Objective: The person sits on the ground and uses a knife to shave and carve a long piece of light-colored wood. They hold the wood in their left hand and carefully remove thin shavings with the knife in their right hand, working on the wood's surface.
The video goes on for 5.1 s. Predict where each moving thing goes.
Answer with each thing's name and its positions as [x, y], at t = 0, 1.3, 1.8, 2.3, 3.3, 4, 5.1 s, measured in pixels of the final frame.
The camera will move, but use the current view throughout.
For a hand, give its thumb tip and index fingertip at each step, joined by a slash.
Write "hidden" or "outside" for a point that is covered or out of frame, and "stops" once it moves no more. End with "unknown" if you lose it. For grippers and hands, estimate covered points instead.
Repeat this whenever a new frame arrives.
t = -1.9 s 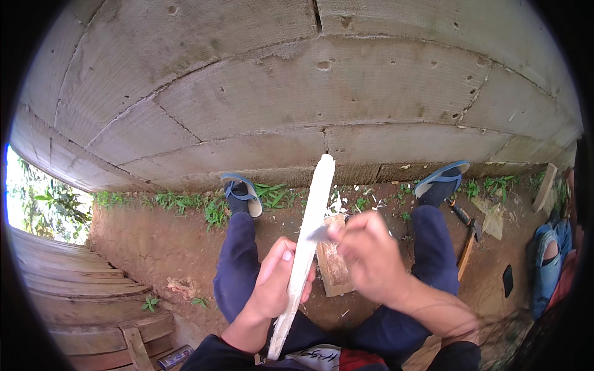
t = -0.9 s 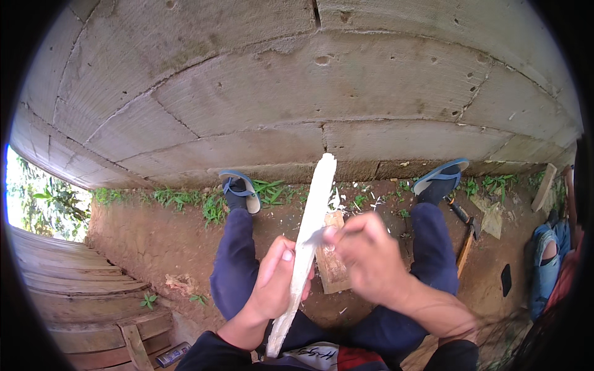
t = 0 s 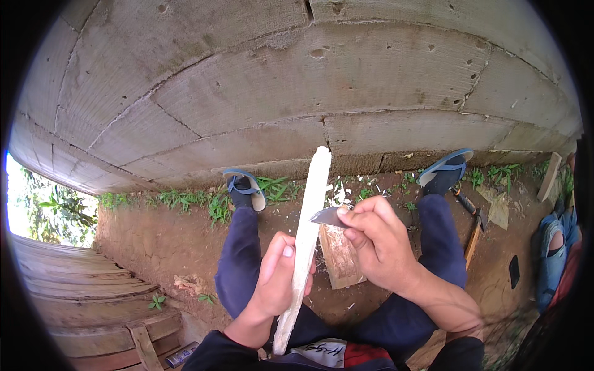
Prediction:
long pale wooden stick: [305, 246] [308, 247] [306, 249] [310, 252] [311, 251] [316, 253] [313, 268]
curved-blade knife: [342, 217] [339, 228] [326, 240] [322, 247] [326, 247] [332, 247] [362, 192]
left hand: [287, 245]/[299, 252] [303, 249]/[301, 247] [297, 246]/[300, 250] [292, 244]/[307, 251] [294, 244]/[305, 250] [301, 245]/[311, 252] [309, 235]/[322, 244]
right hand: [346, 232]/[340, 213] [342, 246]/[336, 228] [335, 253]/[327, 234] [338, 256]/[326, 238] [339, 258]/[328, 243] [345, 258]/[332, 242] [366, 206]/[367, 190]

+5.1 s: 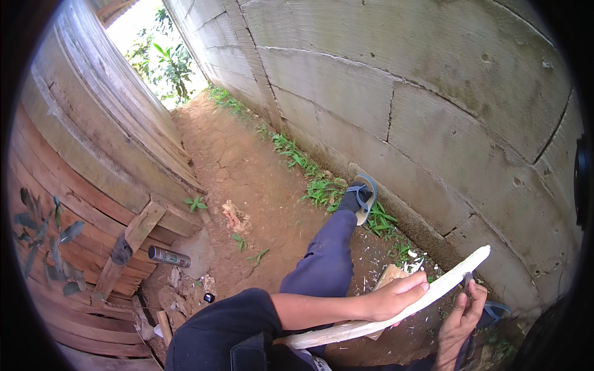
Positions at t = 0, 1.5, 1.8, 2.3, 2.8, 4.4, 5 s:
long pale wooden stick: [404, 308] [415, 303] stops
curved-blade knife: [468, 284] [462, 292] [447, 294] [438, 299] [429, 307] [453, 300] [439, 307]
left hand: [427, 285]/[423, 297] [418, 290]/[410, 299] [419, 289]/[410, 297] [416, 289]/[407, 298] [422, 293]/[412, 299] stops
right hand: [463, 295]/[470, 285] [452, 303]/[465, 291] [443, 304]/[456, 292] [434, 310]/[443, 298] [430, 317]/[441, 304] [443, 314]/[451, 302] [439, 317]/[447, 306]

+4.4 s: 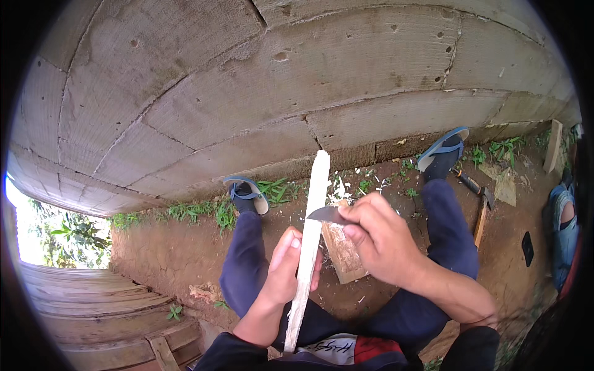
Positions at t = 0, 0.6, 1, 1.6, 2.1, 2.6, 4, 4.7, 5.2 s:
long pale wooden stick: [308, 250] [308, 252] [311, 249] [308, 247] [302, 244] [332, 264] [310, 255] [321, 250] [321, 250]
curved-blade knife: [340, 215] [332, 235] [346, 213] [344, 224] [332, 240] [397, 159] [367, 191] [354, 219] [356, 220]
left hand: [293, 240]/[303, 249] [294, 239]/[306, 247] [296, 238]/[306, 247] [291, 238]/[305, 243] [290, 252]/[295, 223] [338, 281]/[316, 249] [322, 266]/[318, 239] [334, 263]/[327, 243] [334, 263]/[328, 244]
right hand: [344, 236]/[340, 219] [345, 241]/[341, 225] [350, 235]/[345, 218] [348, 237]/[346, 217] [337, 252]/[336, 232] [386, 183]/[389, 171] [367, 200]/[370, 180] [357, 234]/[356, 205] [359, 235]/[357, 208]

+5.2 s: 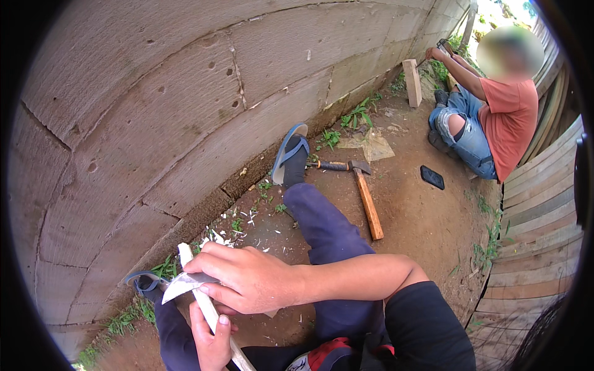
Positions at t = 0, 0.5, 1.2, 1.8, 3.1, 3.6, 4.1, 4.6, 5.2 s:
long pale wooden stick: [208, 310] [207, 310] [208, 310] [213, 316] [191, 325] stops
curved-blade knife: [199, 279] [198, 281] [199, 282] [197, 274] [208, 317] [199, 301] [188, 273] [190, 291] [185, 293]
left hand: [223, 315]/[213, 301] [221, 315]/[211, 301] [223, 316]/[212, 300] [226, 318]/[215, 299] [199, 355]/[213, 337] [201, 352]/[214, 336] [200, 349]/[210, 333] stops
right hand: [210, 290]/[194, 269] [208, 291]/[193, 271] [209, 293]/[193, 272] [214, 280]/[198, 262] [225, 310]/[195, 312] [219, 307]/[185, 305] [216, 293]/[182, 291] [211, 300]/[183, 292] [213, 301]/[180, 295]

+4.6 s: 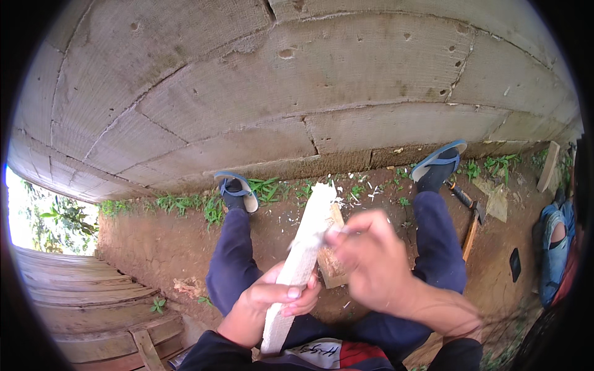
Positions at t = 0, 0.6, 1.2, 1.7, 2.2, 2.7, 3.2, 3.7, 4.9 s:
long pale wooden stick: [297, 267] [294, 267] [299, 268] [294, 268] [295, 266] [292, 268] [293, 271] [296, 271] [284, 264]
curved-blade knife: [329, 235] [321, 233] [320, 245] [307, 258] [313, 242] [334, 219] [318, 244] [312, 246] [336, 215]
left hand: [293, 293]/[312, 282] [293, 293]/[313, 281] [296, 292]/[316, 280] [284, 289]/[313, 278] [294, 298]/[315, 277] [289, 298]/[309, 278] [291, 301]/[311, 281] [294, 301]/[315, 282] [296, 252]/[291, 221]
right hand: [341, 255]/[325, 233] [339, 255]/[322, 235] [336, 250]/[328, 231] [325, 259]/[314, 246] [328, 261]/[316, 248] [334, 249]/[325, 229] [336, 252]/[324, 233] [330, 254]/[317, 237] [346, 235]/[337, 212]

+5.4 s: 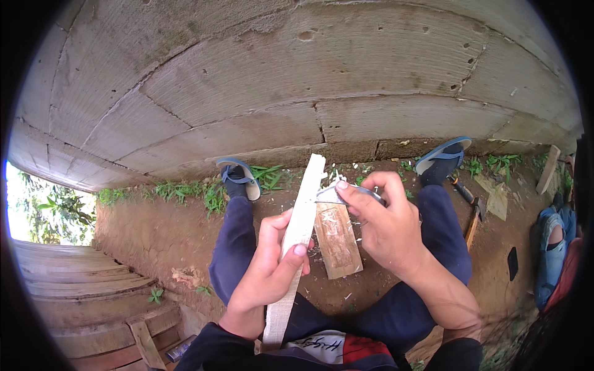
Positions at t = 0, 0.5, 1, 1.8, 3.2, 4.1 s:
long pale wooden stick: [293, 250] [293, 253] [300, 256] [276, 262] [274, 258] [288, 254]
curved-blade knife: [347, 193] [339, 198] [339, 230] [300, 214] [309, 193] [337, 244]
left hand: [304, 244]/[294, 210] [310, 251]/[302, 229] [316, 255]/[302, 233] [278, 236]/[274, 209] [262, 217]/[270, 202] [304, 269]/[305, 241]
right hand: [358, 213]/[339, 188] [361, 202]/[351, 187] [346, 244]/[339, 230] [305, 238]/[308, 218] [302, 212]/[300, 197] [328, 253]/[332, 250]

